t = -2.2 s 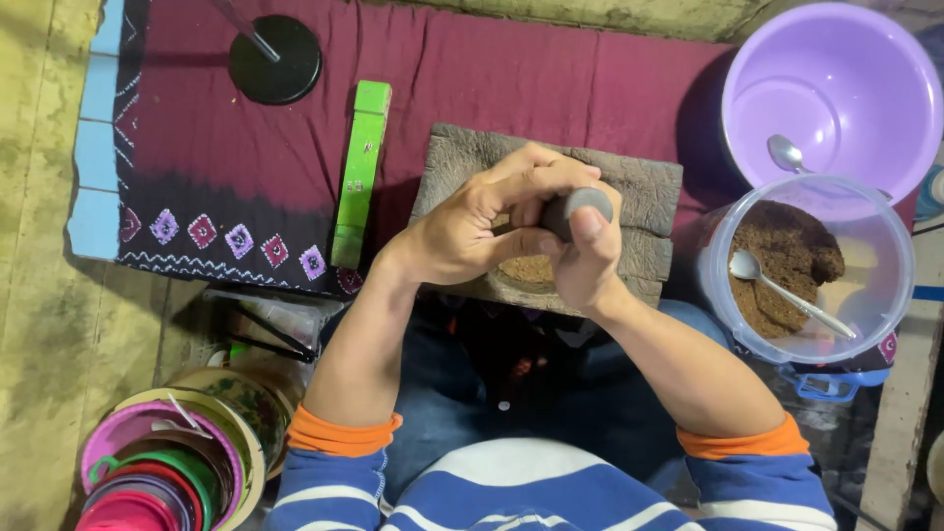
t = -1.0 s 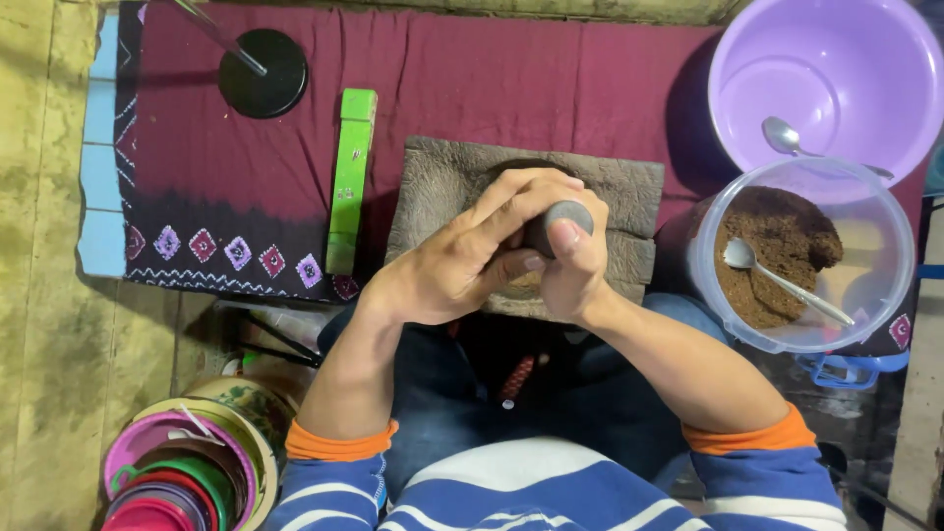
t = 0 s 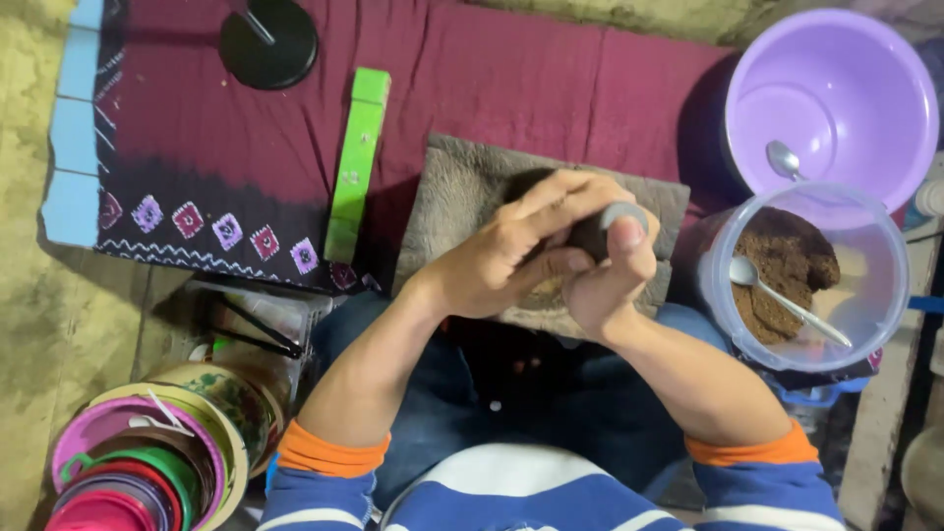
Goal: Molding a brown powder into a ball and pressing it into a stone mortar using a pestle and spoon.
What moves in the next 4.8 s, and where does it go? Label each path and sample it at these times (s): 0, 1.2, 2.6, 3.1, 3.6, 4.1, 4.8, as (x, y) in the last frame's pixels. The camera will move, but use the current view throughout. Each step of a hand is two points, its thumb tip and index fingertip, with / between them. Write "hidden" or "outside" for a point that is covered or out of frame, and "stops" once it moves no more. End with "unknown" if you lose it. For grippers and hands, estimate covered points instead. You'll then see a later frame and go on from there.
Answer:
dark grey pestle: (593, 235) (631, 245) (688, 304) (610, 253) (717, 367) (652, 246) (664, 352)
left hand: (586, 253)/(623, 193) (620, 271)/(665, 227) (679, 321)/(737, 268) (596, 275)/(635, 221) (645, 296)/(695, 241) (637, 267)/(679, 213) (636, 369)/(691, 316)
right hand: (620, 224)/(561, 230) (658, 246)/(594, 255) (735, 311)/(638, 282) (636, 251)/(561, 249) (765, 363)/(724, 334) (668, 241)/(606, 247) (626, 336)/(598, 291)

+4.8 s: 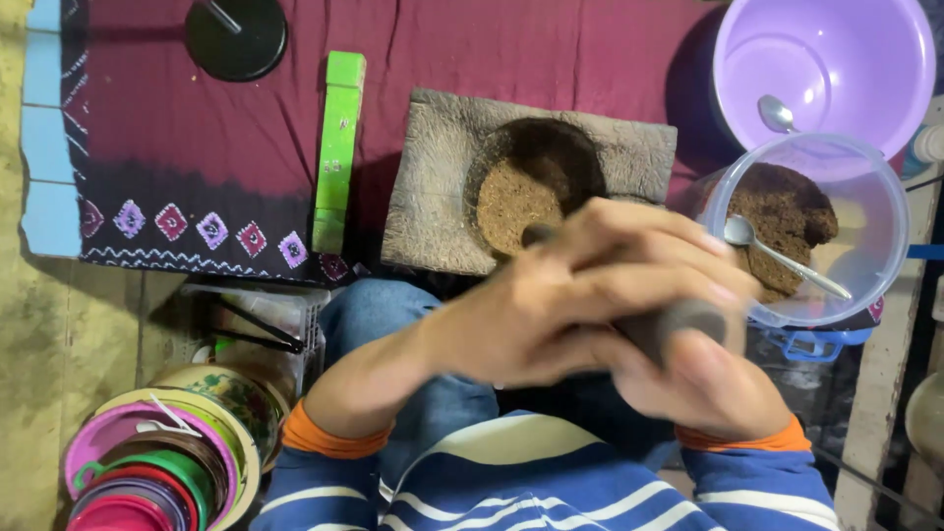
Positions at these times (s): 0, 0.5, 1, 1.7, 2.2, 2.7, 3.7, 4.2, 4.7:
dark grey pestle: (649, 316) (599, 234) (702, 321) (645, 219) (608, 196) (607, 211) (633, 217) (674, 250) (648, 169)
left hand: (620, 335)/(673, 274) (600, 263)/(642, 199) (693, 371)/(794, 305) (642, 251)/(693, 180) (594, 229)/(630, 167) (618, 248)/(655, 181) (635, 247)/(672, 187) (681, 290)/(728, 220) (646, 200)/(675, 134)
right hand: (610, 302)/(580, 259) (614, 227)/(563, 236) (820, 307)/(783, 294) (684, 210)/(618, 212) (628, 198)/(561, 210) (630, 197)/(573, 209) (665, 219)/(594, 224) (714, 247)/(659, 232) (679, 161)/(604, 175)

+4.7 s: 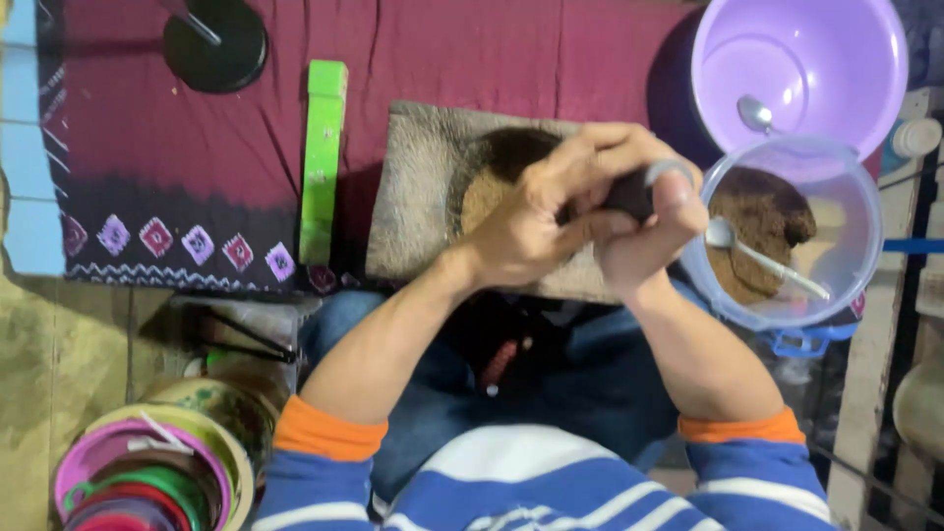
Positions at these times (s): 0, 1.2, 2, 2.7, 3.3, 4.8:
dark grey pestle: (628, 196) (647, 177) (646, 183) (614, 171) (629, 185) (681, 307)
left hand: (628, 225)/(654, 161) (634, 205)/(664, 147) (656, 206)/(681, 134) (611, 202)/(638, 132) (635, 220)/(661, 147) (669, 320)/(723, 266)
right hand: (657, 192)/(586, 200) (684, 162)/(624, 172) (709, 160)/(602, 176) (644, 164)/(561, 170) (668, 165)/(578, 178) (724, 324)/(624, 283)

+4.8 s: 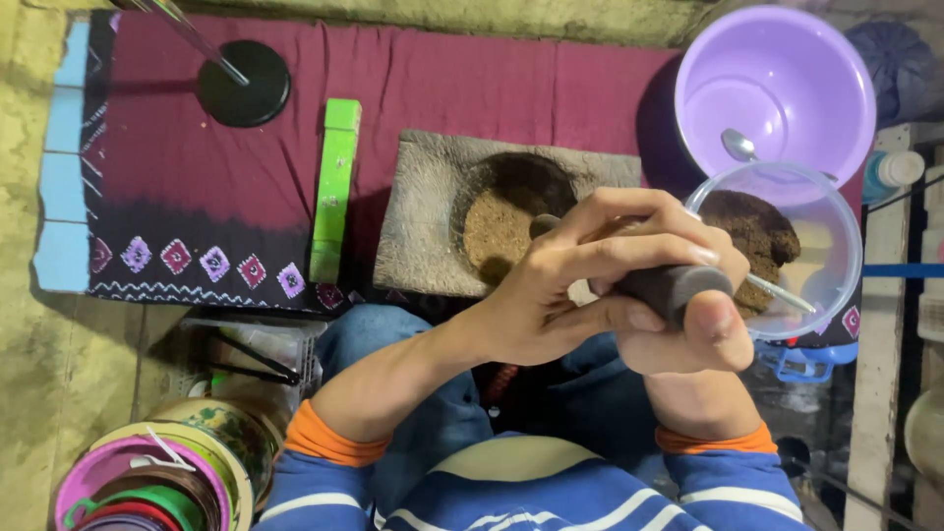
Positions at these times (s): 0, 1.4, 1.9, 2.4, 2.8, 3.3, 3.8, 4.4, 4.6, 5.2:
dark grey pestle: (652, 285) (572, 179) (564, 145) (592, 182) (594, 223) (542, 112) (571, 141) (516, 104) (524, 90) (563, 140)
left hand: (642, 297)/(685, 246) (607, 163)/(622, 138) (590, 126)/(599, 136) (607, 171)/(629, 177) (627, 210)/(638, 184) (552, 96)/(577, 106) (585, 164)/(615, 139) (519, 94)/(544, 90) (521, 75)/(547, 87) (586, 157)/(612, 120)
right hand: (684, 292)/(605, 270) (614, 146)/(556, 169) (587, 129)/(534, 154) (607, 157)/(543, 178) (635, 208)/(580, 225) (573, 91)/(518, 119) (576, 88)/(539, 118) (544, 72)/(505, 119) (553, 74)/(493, 110) (605, 100)/(551, 137)

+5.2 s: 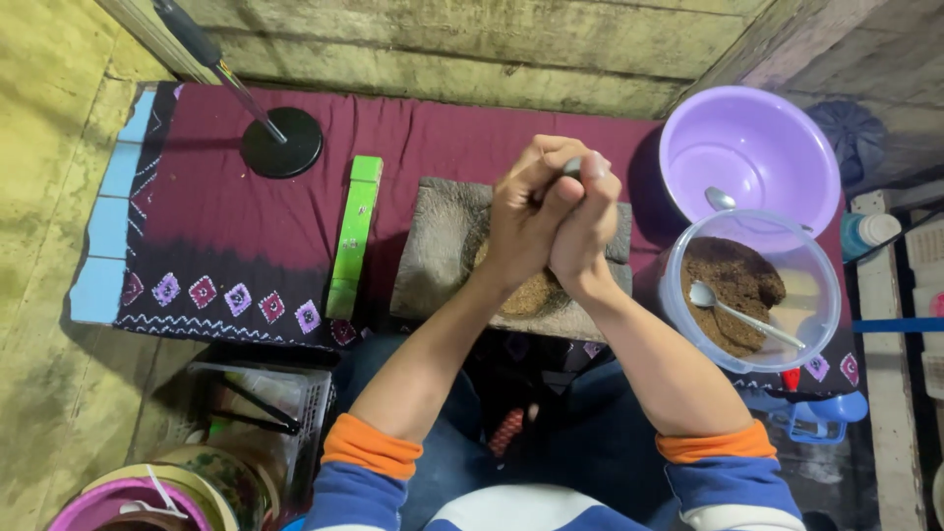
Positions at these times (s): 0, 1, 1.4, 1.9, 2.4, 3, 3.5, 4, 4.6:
dark grey pestle: (563, 177) (551, 158) (608, 185) (540, 174) (558, 177) (596, 203) (516, 156) (563, 180) (544, 198)
left hand: (582, 182)/(602, 158) (544, 148)/(575, 145) (642, 193)/(653, 157) (543, 167)/(571, 161) (563, 177)/(588, 166) (613, 218)/(631, 171) (576, 168)/(591, 132) (599, 198)/(614, 159) (564, 200)/(583, 171)
right hand: (597, 148)/(553, 179) (579, 138)/(537, 166) (632, 192)/(578, 207) (560, 170)/(516, 184) (582, 167)/(523, 185) (651, 195)/(631, 197) (540, 149)/(499, 183) (595, 164)/(542, 172) (588, 198)/(534, 206)

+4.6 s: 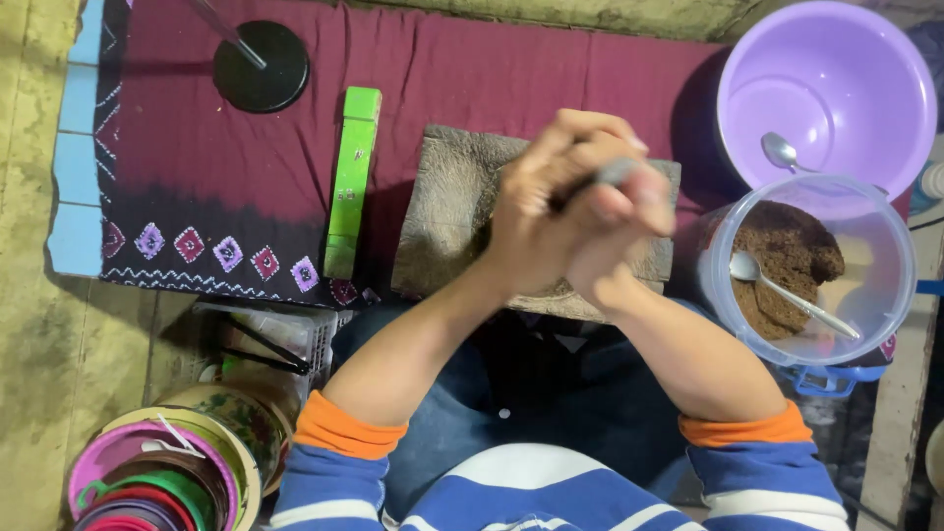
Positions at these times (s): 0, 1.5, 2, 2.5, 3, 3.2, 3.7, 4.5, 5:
dark grey pestle: (590, 183) (573, 182) (568, 175) (588, 200) (631, 247) (550, 152) (568, 157) (615, 213) (606, 271)
left hand: (632, 214)/(655, 162) (578, 216)/(613, 184) (568, 194)/(603, 171) (597, 214)/(629, 192) (656, 286)/(677, 211) (545, 166)/(573, 149) (573, 154)/(600, 126) (641, 274)/(672, 210) (631, 303)/(651, 244)
right hand: (642, 177)/(569, 180) (603, 189)/(528, 200) (596, 164)/(524, 173) (624, 203)/(549, 216) (681, 238)/(636, 242) (600, 155)/(581, 178) (602, 160)/(560, 183) (637, 205)/(563, 205) (660, 267)/(640, 269)

